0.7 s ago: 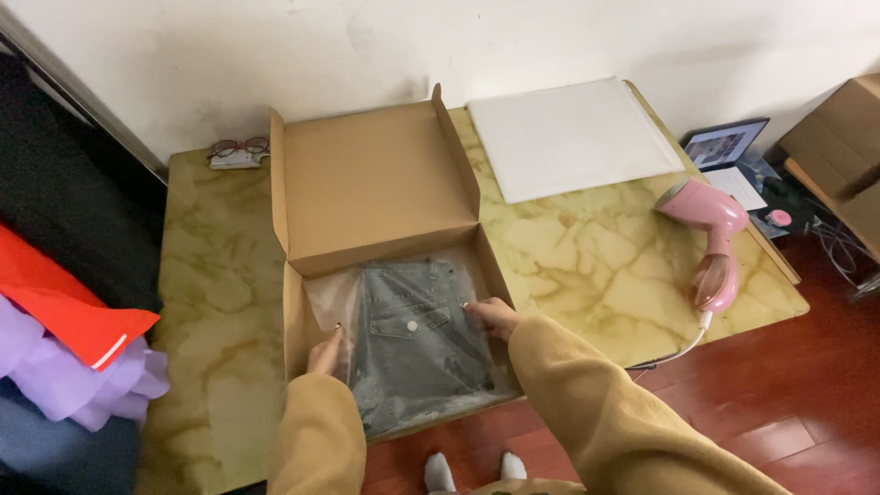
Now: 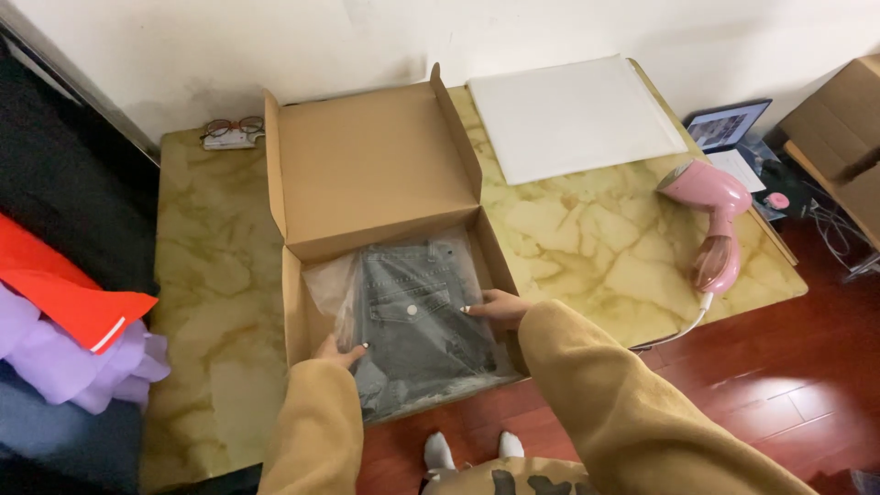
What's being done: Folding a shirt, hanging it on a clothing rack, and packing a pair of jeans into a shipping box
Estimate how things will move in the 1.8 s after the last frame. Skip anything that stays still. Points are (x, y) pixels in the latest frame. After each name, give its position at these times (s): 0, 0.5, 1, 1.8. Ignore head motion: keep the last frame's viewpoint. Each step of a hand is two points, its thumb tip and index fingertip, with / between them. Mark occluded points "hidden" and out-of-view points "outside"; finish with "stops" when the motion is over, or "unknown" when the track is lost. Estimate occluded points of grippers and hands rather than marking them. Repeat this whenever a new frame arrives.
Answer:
left hand: (367, 349)/(337, 337) (365, 373)/(332, 351) (361, 362)/(337, 349) (364, 344)/(341, 333)
right hand: (465, 312)/(465, 301) (457, 326)/(474, 304) (456, 326)/(467, 308) (483, 308)/(479, 275)

